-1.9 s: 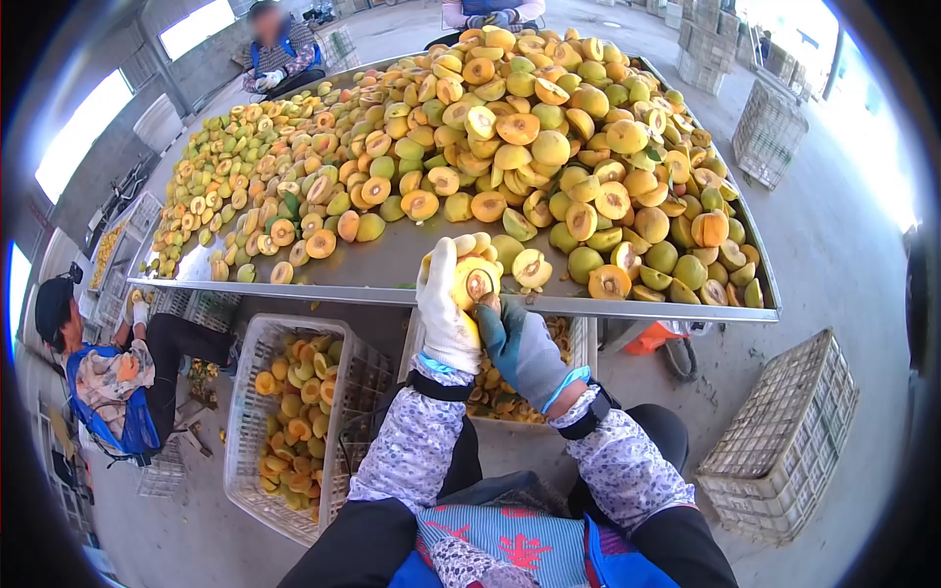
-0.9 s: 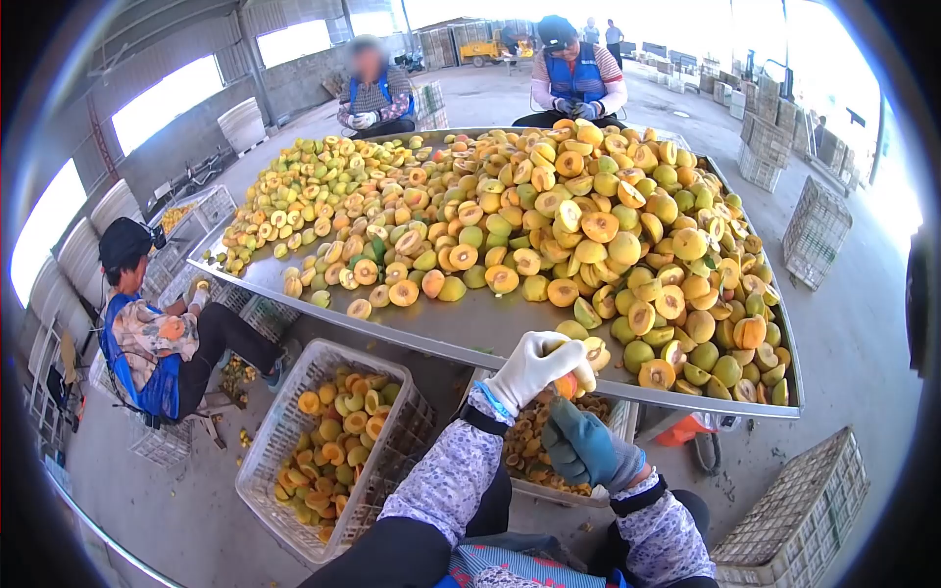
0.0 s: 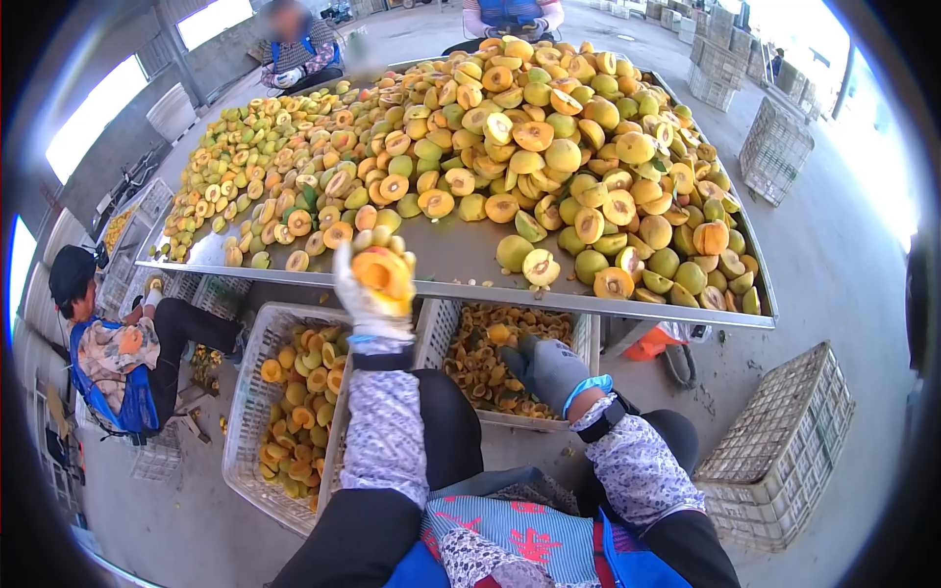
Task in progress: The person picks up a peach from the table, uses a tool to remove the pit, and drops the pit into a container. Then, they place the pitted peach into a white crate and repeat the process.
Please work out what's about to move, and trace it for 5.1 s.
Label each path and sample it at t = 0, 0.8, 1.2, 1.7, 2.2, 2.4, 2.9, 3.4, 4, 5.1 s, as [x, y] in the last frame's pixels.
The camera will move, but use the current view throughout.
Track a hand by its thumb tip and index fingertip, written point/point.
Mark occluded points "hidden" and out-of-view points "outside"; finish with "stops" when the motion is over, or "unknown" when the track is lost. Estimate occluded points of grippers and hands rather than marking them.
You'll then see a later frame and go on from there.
metal loop pitting tool: [509, 347] [540, 297] [530, 269] [509, 279] [506, 293] [512, 303] [503, 301] [513, 330] [499, 341] [517, 283]
yellow-green peach half: [513, 253] [522, 240] [507, 246] [499, 268] [499, 273] [509, 279] [503, 282] [313, 265] hidden hidden
left hand: [345, 239]/[366, 235] [527, 264]/[517, 236] [475, 225]/[508, 210] [473, 233]/[497, 221] [480, 227]/[507, 228] [503, 232]/[527, 241] [493, 232]/[529, 239] [330, 262]/[317, 256] [453, 218]/[451, 206] [475, 231]/[508, 223]
right hand: [505, 350]/[516, 348] [529, 309]/[529, 308] [525, 287]/[520, 297] [502, 293]/[494, 299] [496, 306]/[484, 310] [504, 311]/[490, 323] [507, 323]/[500, 362] [512, 341]/[524, 342] [498, 349]/[511, 354] [514, 297]/[521, 302]

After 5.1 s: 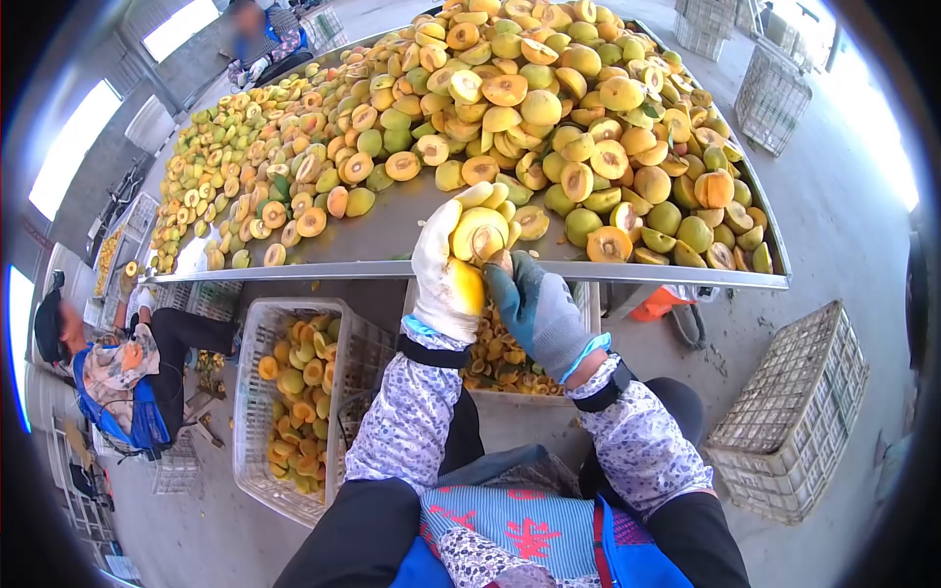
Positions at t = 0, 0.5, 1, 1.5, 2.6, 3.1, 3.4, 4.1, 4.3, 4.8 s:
metal loop pitting tool: [496, 254] [481, 277] [465, 277] [478, 312] [506, 238] [493, 259] [486, 267] [475, 289] [460, 305] [482, 311]
yellow peach half: [479, 235] [474, 255] [466, 259] [275, 259] hidden hidden hidden hidden hidden hidden
orange peach half: [338, 201] [338, 201] [338, 201] [338, 201] [479, 214] [483, 241] [476, 248] [467, 259] [437, 251] [348, 218]
left hand: [440, 202]/[479, 188] [459, 204]/[491, 223] [440, 206]/[472, 226] [288, 247]/[286, 251] [446, 178]/[485, 167] [441, 201]/[488, 194] [442, 203]/[487, 205] [439, 203]/[482, 224] [401, 201]/[439, 206] [373, 219]/[356, 213]
right hand: [493, 271]/[503, 275] [475, 289]/[470, 305] [472, 297]/[480, 351] [481, 325]/[495, 327] [503, 264]/[499, 266] [485, 274]/[488, 278] [477, 286]/[475, 294] [475, 292]/[481, 333] [477, 315]/[483, 349] [481, 324]/[494, 323]

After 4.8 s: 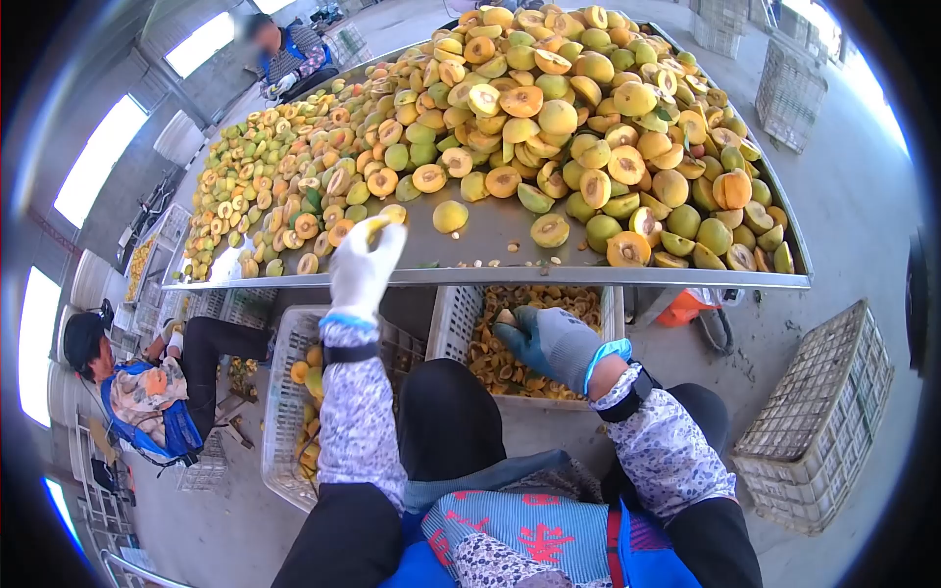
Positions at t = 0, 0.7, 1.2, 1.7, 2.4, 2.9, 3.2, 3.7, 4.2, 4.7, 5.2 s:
metal loop pitting tool: [504, 316] [516, 248] [499, 272] [498, 291] [499, 292] [499, 293] [503, 251] [498, 267] [494, 286] [491, 287] [485, 292]
yellow peach half: [450, 216] [501, 237] [489, 255] [499, 270] [327, 301] hidden hidden hidden hidden hidden hidden
pale yellow peach half: [393, 213] [393, 213] [393, 213] [393, 213] [393, 213] [404, 199] [477, 231] [484, 253] [485, 266] stops
left hand: [399, 230]/[383, 224] [465, 208]/[501, 196] [453, 214]/[494, 215] [504, 220]/[523, 255] [343, 286]/[339, 293] [420, 210]/[410, 201] [440, 209]/[467, 201] [457, 215]/[476, 202] [473, 226]/[493, 212] [485, 218]/[522, 230] [477, 215]/[519, 234]
right hand: [503, 328]/[517, 328] [511, 262]/[505, 268] [493, 286]/[493, 293] [495, 298]/[496, 339] [520, 327]/[538, 328] [497, 305]/[504, 310] [500, 273]/[503, 284] [496, 284]/[502, 292] [489, 296]/[483, 320] [498, 294]/[502, 344] [491, 296]/[491, 346]

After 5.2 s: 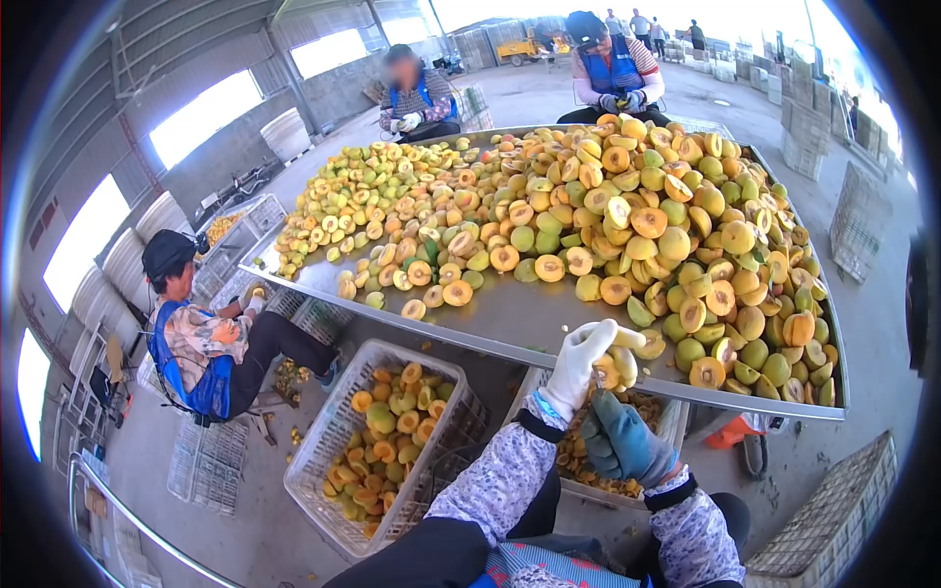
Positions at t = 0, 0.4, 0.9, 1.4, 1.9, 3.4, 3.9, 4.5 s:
metal loop pitting tool: [600, 387] [605, 391] [606, 390] [618, 405] hidden [636, 357] [610, 374] [607, 380]
pale yellow peach half: [606, 370] [611, 375] [611, 374] [432, 340] hidden hidden hidden hidden
yellow peach half: [588, 288] [588, 288] [588, 288] [588, 288] hidden [621, 339] [610, 359] [608, 367]
left hand: [612, 322]/[637, 345] [621, 325]/[646, 352] [619, 324]/[647, 347] [437, 333]/[435, 333] [614, 296]/[606, 268] [605, 309]/[640, 308] [606, 317]/[626, 333] [616, 321]/[628, 355]
right hand: [604, 391]/[592, 431] [608, 392]/[595, 434] [608, 396]/[598, 437] [613, 412]/[620, 422] [606, 424]/[621, 431] [631, 369]/[630, 372] [603, 388]/[595, 395] [610, 387]/[602, 433]

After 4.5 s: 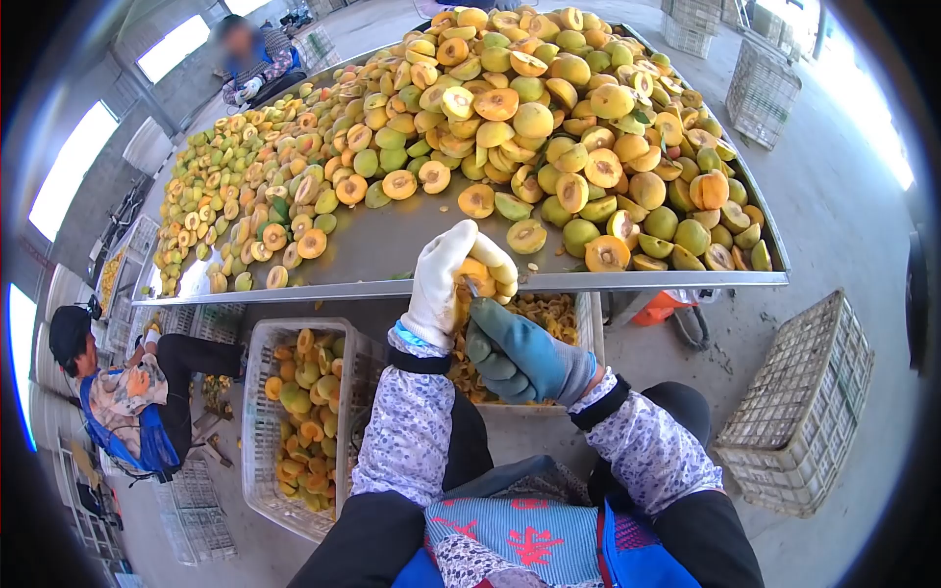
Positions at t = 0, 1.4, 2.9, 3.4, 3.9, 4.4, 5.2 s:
metal loop pitting tool: [473, 294] [499, 313] [493, 267] [488, 281] [490, 292] [474, 295] [468, 304]
orange-yellow peach half: [476, 201] [486, 194] [485, 254] [477, 266] [485, 273] [478, 279] [470, 285]
left hand: [462, 221]/[491, 257] [496, 202]/[473, 175] [454, 226]/[487, 205] [437, 222]/[495, 226] [442, 230]/[500, 238] [451, 225]/[497, 237] [434, 232]/[488, 235]
right hand: [480, 301]/[488, 357] [496, 325]/[505, 327] [490, 284]/[480, 317] [487, 300]/[497, 299] [484, 305]/[469, 308] [483, 303]/[479, 357] [477, 319]/[481, 373]

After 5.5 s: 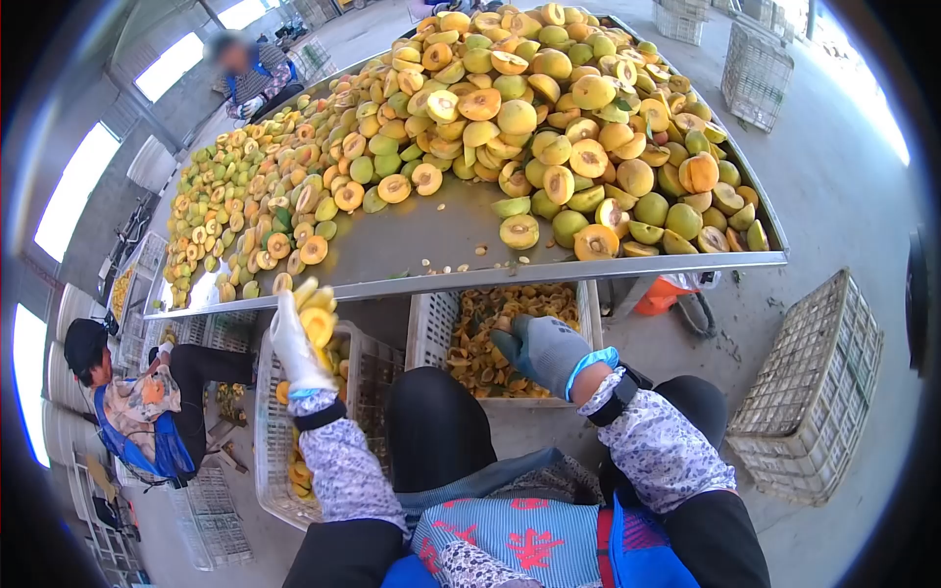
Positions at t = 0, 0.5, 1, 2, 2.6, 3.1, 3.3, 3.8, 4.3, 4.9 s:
metal loop pitting tool: [503, 322] [503, 330] [523, 247] [478, 284] [467, 303] [471, 309] [473, 309] [459, 321] [505, 317] hidden
green peach half: [512, 206] [523, 208] [499, 243] [468, 265] [462, 284] [477, 286] [474, 289] [431, 264] [279, 361] hidden
left hand: [288, 291]/[307, 286] [531, 201]/[502, 188] [470, 218]/[506, 201] [435, 218]/[472, 223] [458, 222]/[499, 237] [479, 230]/[512, 252] [474, 232]/[510, 255] [395, 221]/[425, 205] [286, 353]/[284, 355] [531, 235]/[516, 216]
right hand: [498, 335]/[514, 339] [501, 341]/[517, 347] [505, 263]/[507, 240] [473, 302]/[462, 323] [480, 304]/[485, 358] [480, 315]/[484, 363] [486, 315]/[489, 367] [462, 331]/[472, 352] [503, 329]/[518, 331] [509, 355]/[522, 347]

